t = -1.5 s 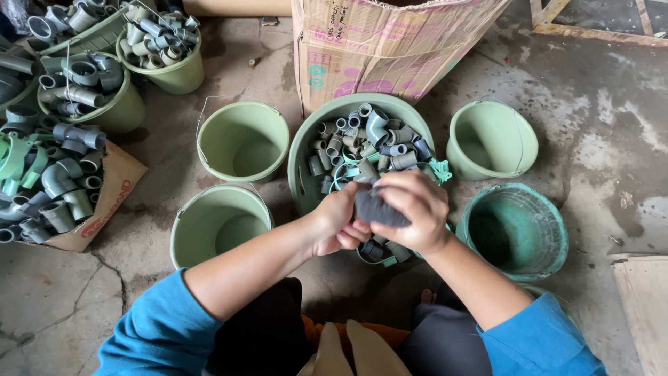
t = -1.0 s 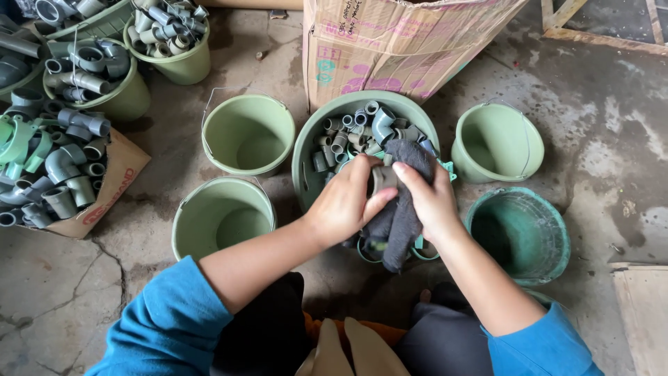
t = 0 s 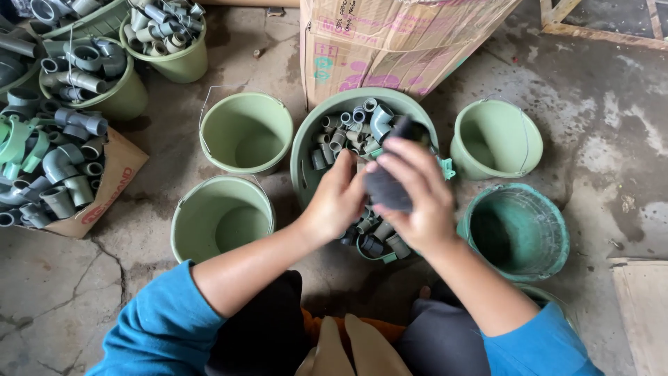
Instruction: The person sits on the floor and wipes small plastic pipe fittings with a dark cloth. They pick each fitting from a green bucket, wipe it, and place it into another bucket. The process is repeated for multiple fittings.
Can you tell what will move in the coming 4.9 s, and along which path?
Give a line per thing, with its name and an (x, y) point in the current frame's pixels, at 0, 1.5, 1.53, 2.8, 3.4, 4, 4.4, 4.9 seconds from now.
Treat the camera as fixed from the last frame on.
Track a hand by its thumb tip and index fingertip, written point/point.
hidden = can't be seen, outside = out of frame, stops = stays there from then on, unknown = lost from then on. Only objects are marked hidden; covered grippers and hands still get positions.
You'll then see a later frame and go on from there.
dark gray cloth glove: (390, 180) (414, 192) (400, 200) (411, 248) (391, 223) (381, 211) (404, 231) (393, 210)
gray straight pipe fitting: hidden (380, 200) (376, 205) (370, 216) (378, 190) (382, 196) (385, 201) (346, 154)
left hand: (371, 167)/(369, 178) (387, 187)/(383, 170) (380, 179)/(381, 172) (386, 228)/(377, 204) (385, 195)/(378, 176) (372, 185)/(363, 211) (373, 167)/(384, 188) (327, 124)/(349, 164)
right hand: (371, 211)/(380, 156) (428, 157)/(427, 119) (403, 179)/(407, 136) (387, 188)/(378, 190) (392, 174)/(392, 173) (374, 218)/(381, 202) (406, 160)/(415, 166) (407, 154)/(392, 168)

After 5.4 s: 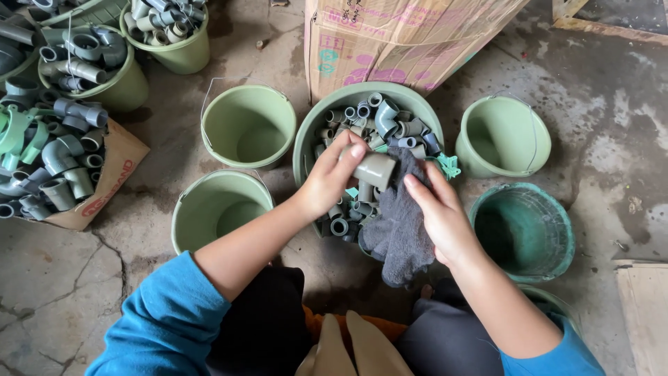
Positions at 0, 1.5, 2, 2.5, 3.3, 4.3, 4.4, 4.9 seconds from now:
dark gray cloth glove: (401, 225) (402, 200) (406, 218) (433, 212) (402, 227) (421, 204) (419, 226) (433, 198)
gray straight pipe fitting: (371, 167) (361, 221) (383, 201) (391, 212) (378, 170) (377, 204) (386, 185) (370, 211)
left hand: (361, 144)/(371, 153) (375, 199)/(359, 229) (393, 184)/(390, 188) (385, 205)/(409, 229) (387, 188)/(376, 160) (381, 175)/(380, 189) (393, 208)/(383, 146) (372, 180)/(378, 226)
right hand: (397, 176)/(398, 160) (362, 254)/(382, 228) (390, 187)/(415, 188) (424, 224)/(436, 205) (403, 194)/(397, 169) (402, 200)/(405, 203) (402, 197)/(418, 192) (422, 210)/(444, 189)

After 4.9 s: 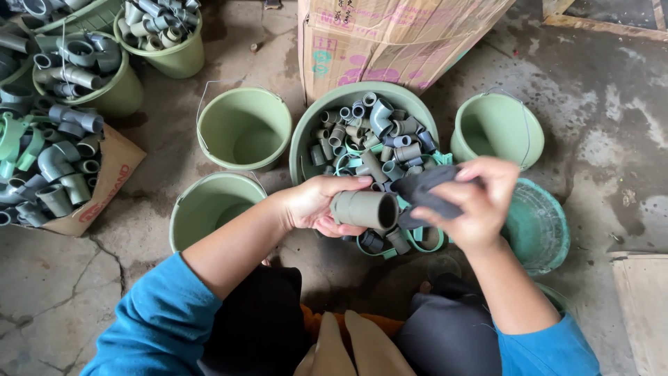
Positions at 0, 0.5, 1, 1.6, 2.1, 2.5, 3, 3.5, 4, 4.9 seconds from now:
dark gray cloth glove: (426, 194) (417, 218) (408, 230) (408, 197) (425, 202) (513, 249) (604, 357) (566, 345) (570, 343) (601, 290)
gray straight pipe fitting: (364, 209) (393, 215) (398, 178) (373, 139) (444, 165) (563, 267) outside outside outside hidden
left hand: (366, 178)/(373, 223) (393, 206)/(394, 206) (410, 196)/(409, 158) (353, 131)/(404, 133) (439, 234)/(419, 129) (495, 272)/(552, 222) (555, 349)/(627, 345) (542, 341)/(582, 332) (546, 341)/(581, 328) (572, 313)/(603, 256)
right hand: (416, 207)/(437, 186) (424, 194)/(415, 190) (442, 154)/(417, 170) (425, 160)/(430, 147) (432, 163)/(435, 146) (565, 263)/(552, 240) outside/(635, 375) (579, 374)/outside outside (604, 318)/(652, 301)

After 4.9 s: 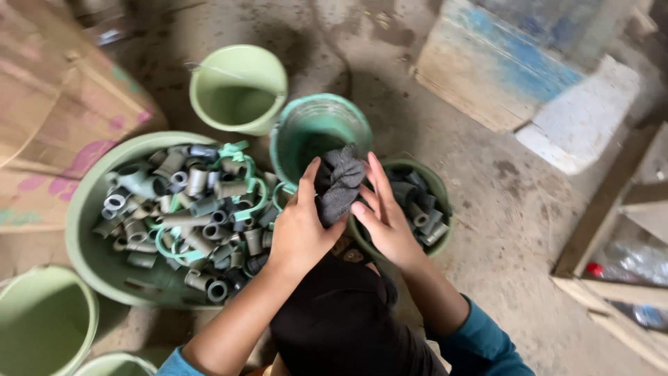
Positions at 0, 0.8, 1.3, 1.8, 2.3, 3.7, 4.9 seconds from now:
dark gray cloth glove: (339, 184) (127, 308) (147, 294) (125, 296) (139, 290) outside outside
gray-green pipe fitting: (141, 260) hidden hidden hidden (43, 261) hidden hidden
left hand: (342, 219)/(312, 160) (36, 321)/(37, 314) (138, 256)/(130, 255) (136, 262)/(125, 258) (65, 267)/(35, 256) outside outside
right hand: (356, 204)/(373, 153) (122, 316)/(100, 273) (149, 290)/(136, 262) (112, 286)/(119, 281) (118, 269)/(128, 271) outside outside

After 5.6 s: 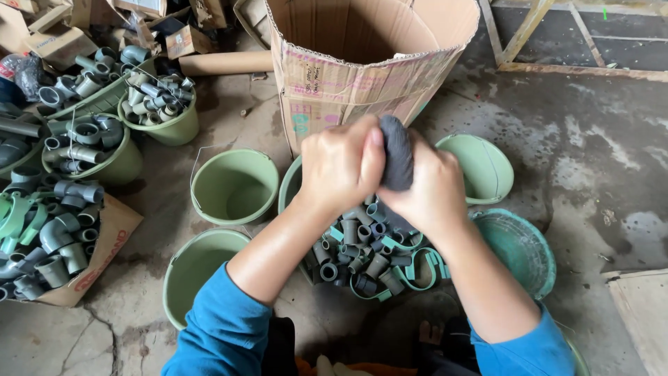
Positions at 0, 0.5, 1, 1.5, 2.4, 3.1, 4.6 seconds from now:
dark gray cloth glove: (396, 154) (382, 172) (426, 250) (398, 218) (383, 214) (404, 263) (404, 236)
gray-green pipe fitting: hidden hidden (394, 233) (400, 192) (350, 193) (364, 230) (386, 218)
left hand: (379, 136)/(371, 146) (368, 139)/(372, 137) (369, 244)/(375, 225) (389, 206)/(371, 196) (352, 189)/(334, 187) (366, 241)/(368, 224) (392, 227)/(374, 211)
right hand: (377, 180)/(394, 148) (369, 179)/(383, 152) (406, 254)/(383, 233) (379, 203)/(390, 188) (386, 237)/(390, 179) (387, 197)/(371, 203) (393, 209)/(409, 221)

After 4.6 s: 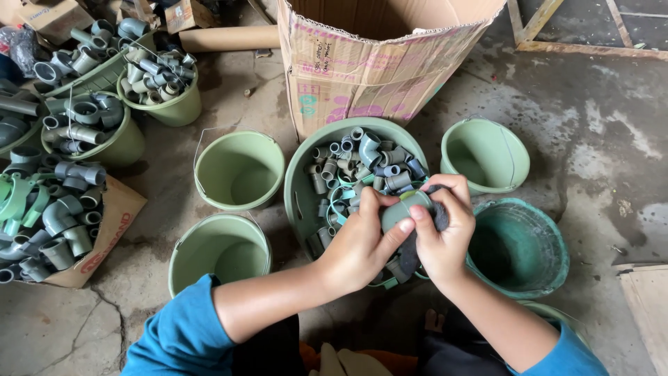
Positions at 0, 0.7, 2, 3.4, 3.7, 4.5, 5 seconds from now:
dark gray cloth glove: (423, 232) (413, 232) (408, 264) (406, 219) (415, 238) (427, 224) (414, 227)
gray-green pipe fitting: (404, 212) (387, 225) (390, 218) (378, 247) (377, 265) (390, 229) (388, 235)
left hand: (411, 222)/(390, 203) (395, 248)/(382, 206) (388, 231)/(378, 241) (384, 219)/(384, 260) (391, 246)/(373, 279) (407, 238)/(398, 205) (402, 260)/(390, 210)
right hand: (413, 203)/(428, 216) (392, 199)/(407, 210) (408, 192)/(390, 201) (380, 287)/(392, 253) (460, 262)/(421, 243) (466, 196)/(418, 185) (415, 193)/(415, 178)

